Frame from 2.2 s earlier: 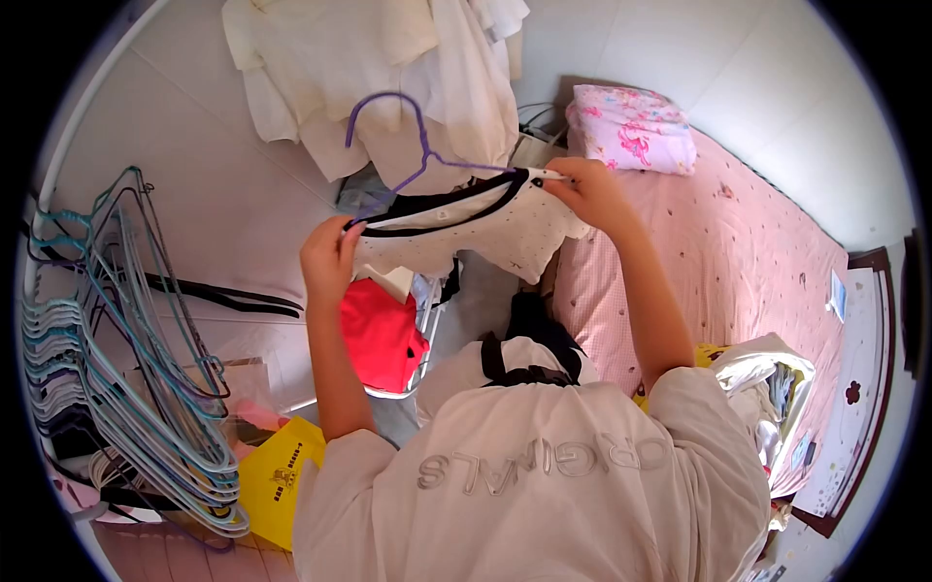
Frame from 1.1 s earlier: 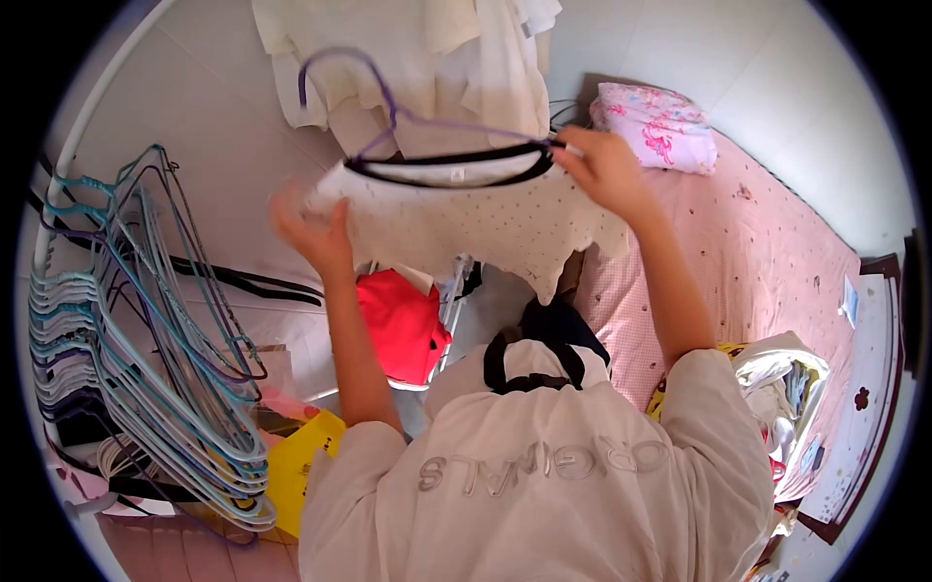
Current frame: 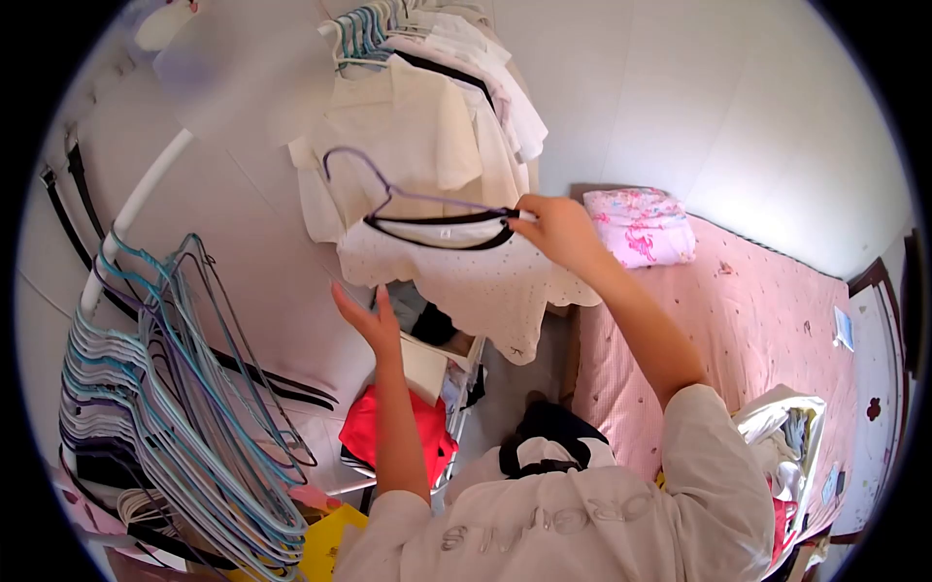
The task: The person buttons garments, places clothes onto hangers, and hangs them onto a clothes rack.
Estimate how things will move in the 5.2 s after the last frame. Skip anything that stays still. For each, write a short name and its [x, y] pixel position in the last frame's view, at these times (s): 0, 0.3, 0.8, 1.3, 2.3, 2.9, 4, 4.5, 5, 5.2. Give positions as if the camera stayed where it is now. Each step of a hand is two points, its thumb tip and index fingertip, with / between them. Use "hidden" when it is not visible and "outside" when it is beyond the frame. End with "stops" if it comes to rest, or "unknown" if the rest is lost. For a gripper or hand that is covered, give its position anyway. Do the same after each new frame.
white dotted T-shirt with black collar: [463, 276] [441, 268] [452, 255] [429, 253] [402, 168] [395, 165] [405, 170] stops
purple hanger: [393, 194] [365, 210] [366, 184] [342, 185] [338, 59] [333, 63] [341, 69] stops
left hand: [380, 288]/[336, 285] [350, 231]/[351, 227] [353, 212]/[351, 210] [315, 241]/[312, 244] [449, 214]/[409, 192] [431, 218]/[425, 208] [450, 282]/[446, 277] [457, 314]/[456, 312] [460, 324]/[460, 322] [459, 331]/[459, 330]
right hand: [511, 224]/[522, 217] [501, 208]/[501, 204] [496, 164]/[498, 159] [466, 157]/[466, 155] [425, 99]/[422, 102] [405, 92]/[405, 94] [512, 172]/[513, 167] [531, 184]/[531, 176] [532, 207]/[531, 200] [528, 217]/[527, 211]

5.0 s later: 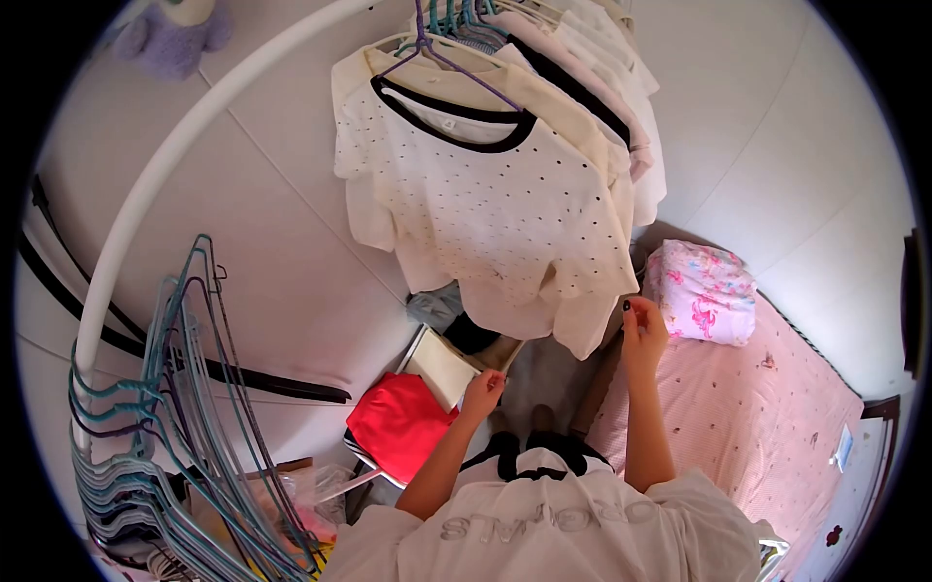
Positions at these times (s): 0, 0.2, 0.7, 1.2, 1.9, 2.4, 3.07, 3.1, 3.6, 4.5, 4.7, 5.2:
gray garment: hidden hidden hidden [755, 560] [755, 560] [755, 560] [755, 560] [755, 560] [753, 566] [772, 573] [771, 564] [711, 538]
left hand: [502, 382]/[501, 378] [498, 387]/[498, 384] [513, 399]/[513, 396] [581, 457]/[582, 453] [640, 505]/[641, 502] [660, 536]/[663, 534] [683, 545]/[684, 544] [684, 543]/[685, 543] [680, 524]/[683, 522] [729, 530]/[754, 500] [734, 542]/[773, 498] [720, 506]/[734, 498]
right hand: [628, 311]/[631, 300] [620, 321]/[621, 313] [615, 378]/[616, 367] [647, 477]/[651, 469] [669, 533]/[674, 527] [670, 566]/[674, 563] [707, 577]/[715, 575] [712, 577]/[721, 574] [754, 549]/[761, 551] [793, 581]/[799, 580] [806, 564]/[812, 562] [742, 521]/[751, 514]

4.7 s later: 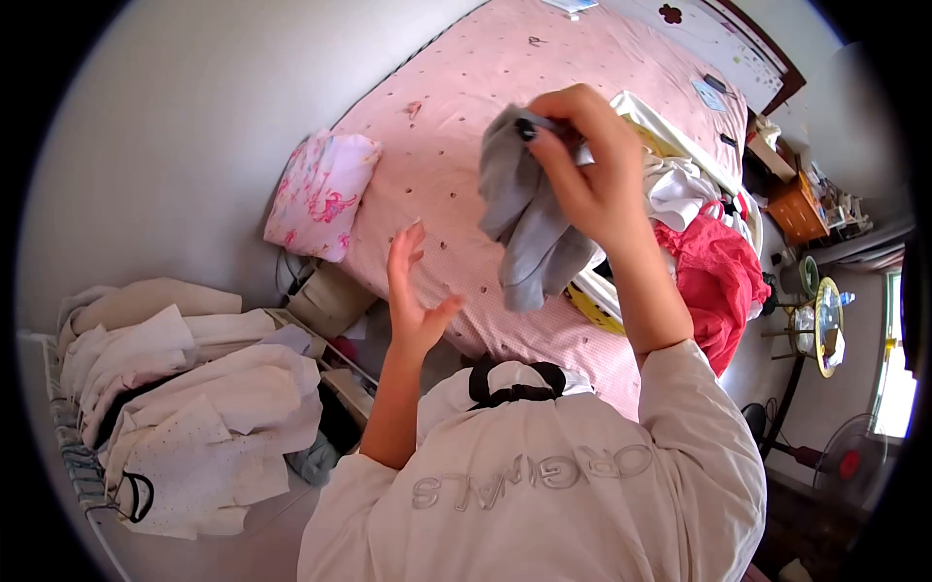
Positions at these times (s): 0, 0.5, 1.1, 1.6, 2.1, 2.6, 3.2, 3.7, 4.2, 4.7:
gray garment: [532, 211] [459, 322] [390, 352] [366, 336] [358, 353] [329, 383] [340, 411] [334, 409] [319, 420] [309, 432]
left hand: [466, 292]/[400, 230] [408, 311]/[403, 288] [376, 356]/[363, 347] [378, 367]/[369, 349] [315, 344]/[304, 336] [291, 378]/[279, 367] [283, 425]/[272, 416] [284, 447]/[276, 440] [284, 465]/[285, 463] [296, 475]/[293, 479]
right hand: [534, 137]/[534, 116] [402, 307]/[386, 298] [386, 315]/[379, 307] [370, 307]/[360, 299] [371, 309]/[364, 304] [354, 385]/[334, 346] [360, 358]/[346, 355] [369, 341]/[353, 333] [316, 348]/[311, 341] [296, 372]/[285, 364]

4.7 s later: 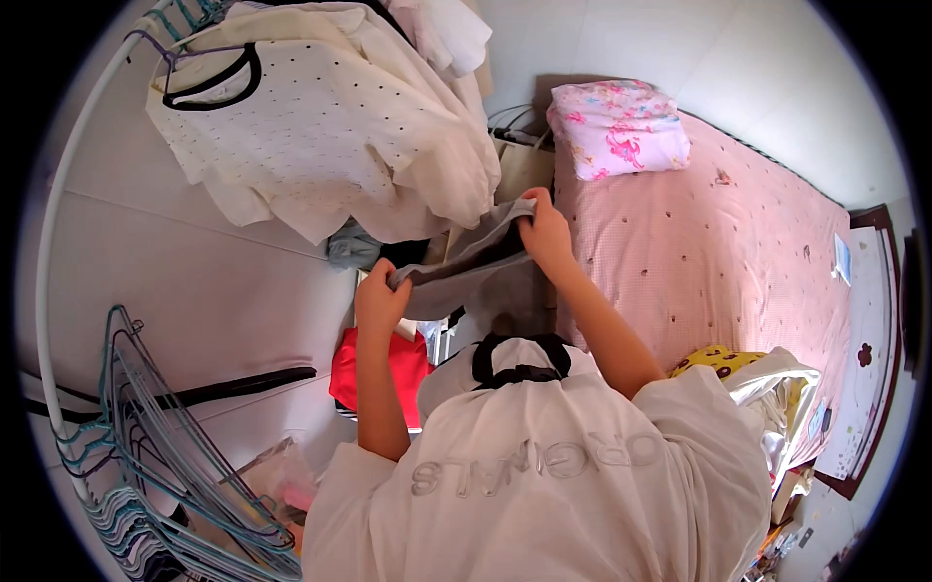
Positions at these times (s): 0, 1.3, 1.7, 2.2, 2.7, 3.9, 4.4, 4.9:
gray garment: [466, 265] [394, 299] [391, 321] [360, 335] [360, 337] hidden [363, 376] [355, 371]
worn teal wire hanger: [153, 393] [153, 393] [153, 393] [153, 393] [153, 393] [153, 393] [191, 387] [189, 295]
left hand: [404, 277]/[394, 274] [322, 327]/[320, 337] [342, 361]/[336, 358] [315, 384]/[316, 382] [318, 379]/[315, 381] [333, 381]/[311, 375] [337, 389]/[329, 387] [323, 379]/[316, 368]
right hand: [527, 219]/[528, 202] [439, 229]/[441, 219] [400, 234]/[397, 223] [381, 260]/[366, 251] [362, 254]/[356, 244] [228, 509]/[188, 471] [179, 461]/[170, 456] [195, 369]/[168, 378]

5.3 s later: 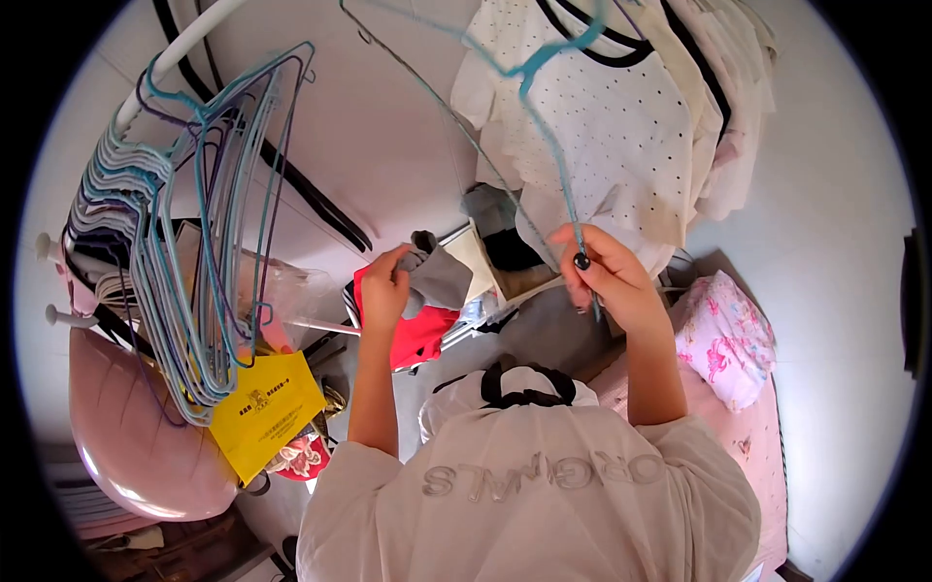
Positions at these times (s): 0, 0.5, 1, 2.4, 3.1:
gray garment: [434, 276] [426, 271] [418, 256] [492, 286] [446, 283]
worn teal wire hanger: [517, 102] [526, 236] [544, 260] [473, 252] [441, 242]
left hand: [399, 271]/[406, 246] [371, 250]/[384, 215] [369, 249]/[387, 208] [461, 249]/[452, 235] [408, 243]/[402, 236]
right hand: [579, 262]/[550, 239] [626, 297]/[624, 284] [656, 314]/[647, 302] [589, 290]/[581, 278] [506, 276]/[516, 255]

